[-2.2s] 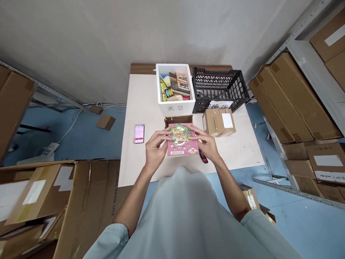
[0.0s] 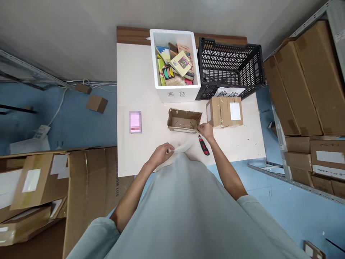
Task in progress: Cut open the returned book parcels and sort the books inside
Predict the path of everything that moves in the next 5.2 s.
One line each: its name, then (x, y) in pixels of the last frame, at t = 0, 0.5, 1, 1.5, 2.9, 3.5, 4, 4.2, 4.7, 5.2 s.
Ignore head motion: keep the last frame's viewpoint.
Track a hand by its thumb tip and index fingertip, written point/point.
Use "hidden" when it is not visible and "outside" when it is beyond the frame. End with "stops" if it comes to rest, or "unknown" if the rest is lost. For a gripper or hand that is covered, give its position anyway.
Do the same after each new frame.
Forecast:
opened empty cardboard box: (184, 121) (187, 137) (187, 137) (182, 135) (289, 214) (223, 172) stops
translucent plastic wrap: (181, 147) (188, 144) (180, 125) (176, 129) (251, 191) hidden hidden hidden hidden hidden
long taped cardboard parcel: (218, 112) (218, 112) (218, 112) (218, 112) (218, 112) (218, 112) (218, 111) (215, 112) (202, 125) (176, 150)
left hand: (172, 151)/(174, 151) (177, 136)/(179, 137) (177, 131)/(178, 130) (163, 132)/(162, 127) (247, 180)/(244, 176) (241, 167)/(238, 163) (211, 143)/(208, 140) (208, 130)/(203, 124) (192, 132)/(188, 118) (165, 161)/(161, 148)
right hand: (199, 128)/(197, 130) (204, 130)/(193, 133) (185, 129)/(181, 130) (185, 124)/(182, 124) (267, 214)/(255, 205) (251, 171)/(246, 169) (218, 117)/(214, 123) (219, 121)/(214, 125) (214, 134)/(211, 130) (185, 158)/(190, 145)

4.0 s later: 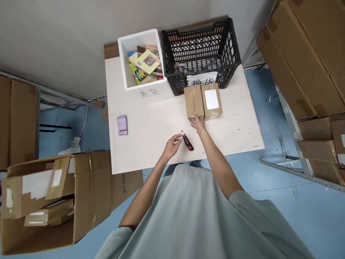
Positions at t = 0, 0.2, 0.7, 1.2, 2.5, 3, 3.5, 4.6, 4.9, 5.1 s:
long taped cardboard parcel: (194, 103) (190, 105) (170, 120) (150, 149) (155, 145) (147, 144) (150, 147) (141, 147) (137, 148) (141, 147)
left hand: (182, 138)/(183, 135) (177, 125)/(175, 119) (160, 128)/(157, 115) (144, 159)/(142, 148) (146, 159)/(148, 155) (138, 148)/(139, 146) (142, 153)/(139, 148) (135, 154)/(136, 152) (131, 156)/(133, 155) (137, 154)/(138, 154)
right hand: (193, 110)/(192, 116) (194, 114)/(193, 119) (182, 128)/(185, 124) (157, 155)/(168, 142) unknown

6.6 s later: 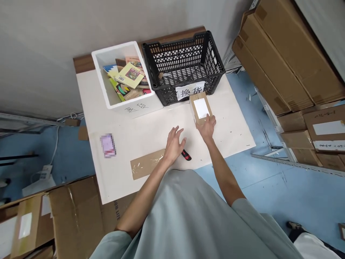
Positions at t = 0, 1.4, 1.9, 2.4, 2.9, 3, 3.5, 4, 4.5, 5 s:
long taped cardboard parcel: (147, 164) (140, 169) (121, 179) (121, 178) (120, 178) (120, 177) (121, 178) (139, 170) (133, 172) (135, 170)
red and black utility knife: (185, 153) (180, 154) (152, 166) (145, 172) (144, 171) (148, 170) (178, 157) (176, 159) (161, 162) (166, 152)
left hand: (183, 138)/(183, 130) (136, 172)/(138, 166) (134, 177)/(136, 169) (136, 177)/(138, 168) (136, 177)/(138, 168) (136, 177)/(138, 168) (133, 177)/(135, 169) (133, 176)/(133, 169) (128, 180)/(127, 172) (141, 169)/(144, 165)
right hand: (197, 123)/(207, 114) (175, 153)/(176, 151) (146, 169)/(148, 161) (139, 176)/(141, 169) (143, 176)/(141, 170) (145, 175)/(144, 169) (177, 162)/(173, 157) (172, 161)/(172, 160) (157, 159)/(161, 161) (160, 154)/(163, 151)

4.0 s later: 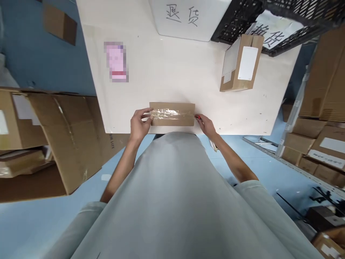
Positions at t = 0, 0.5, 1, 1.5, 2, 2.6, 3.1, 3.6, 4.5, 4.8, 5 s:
long taped cardboard parcel: (172, 114) (166, 113) (179, 112) (172, 113) (167, 114) (169, 115) (172, 117) (189, 117) (184, 112) stops
red and black utility knife: (199, 118) (193, 116) (202, 108) (181, 124) (167, 123) (169, 126) (198, 123) (206, 120) (203, 118) stops
left hand: (151, 117)/(151, 109) (141, 118)/(140, 109) (164, 112)/(165, 109) (171, 105)/(168, 102) (171, 106)/(169, 102) (171, 105)/(169, 103) (166, 107)/(167, 104) (182, 111)/(183, 103) (192, 115)/(195, 111) stops
right hand: (198, 118)/(194, 117) (189, 109)/(188, 114) (201, 106)/(199, 103) (182, 123)/(183, 112) (171, 123)/(173, 112) (170, 130)/(175, 114) (197, 121)/(198, 114) (202, 120)/(200, 115) (200, 120)/(199, 112) (200, 120)/(200, 112) (198, 122)/(200, 113)

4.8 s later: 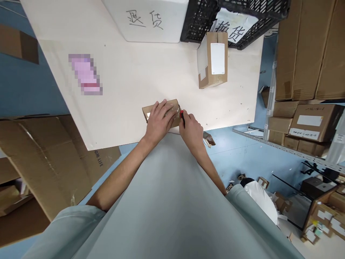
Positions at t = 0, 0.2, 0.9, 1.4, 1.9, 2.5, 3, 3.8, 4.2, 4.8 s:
long taped cardboard parcel: (161, 114) (161, 114) (162, 114) (163, 115) (162, 116) (163, 117) (164, 119) (145, 126) (160, 117) (164, 115)
red and black utility knife: (182, 117) (181, 117) (183, 121) (184, 123) (182, 119) (184, 119) (188, 123) (181, 119) (191, 120) (158, 120)
left hand: (174, 115)/(177, 111) (174, 115)/(177, 112) (174, 116)/(176, 113) (174, 116)/(175, 113) (175, 116)/(175, 113) (173, 117)/(175, 114) (173, 119)/(175, 115) (135, 134)/(133, 122) (146, 125)/(135, 110) (152, 124)/(151, 114)
right hand: (183, 120)/(182, 111) (182, 122)/(182, 112) (184, 125)/(183, 115) (185, 128)/(184, 118) (183, 123)/(182, 113) (185, 124)/(183, 113) (187, 126)/(184, 118) (176, 112)/(178, 116) (187, 113)/(188, 117) (157, 122)/(160, 118)

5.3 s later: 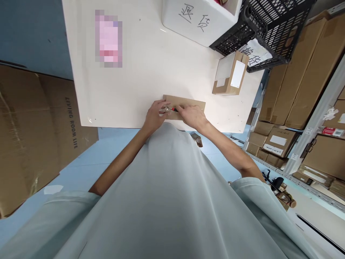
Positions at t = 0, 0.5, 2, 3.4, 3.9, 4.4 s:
red and black utility knife: (177, 110) (205, 113) (206, 114) (177, 116) (176, 122) (175, 127)
left hand: (171, 112)/(170, 104) (170, 113)/(169, 103) (160, 114)/(159, 103) (178, 102)/(174, 98) (175, 103)/(175, 100) (173, 103)/(171, 100)
right hand: (184, 113)/(177, 109) (209, 116)/(205, 114) (208, 110)/(201, 112) (175, 117)/(175, 114) (178, 126)/(176, 124) (178, 131)/(174, 123)

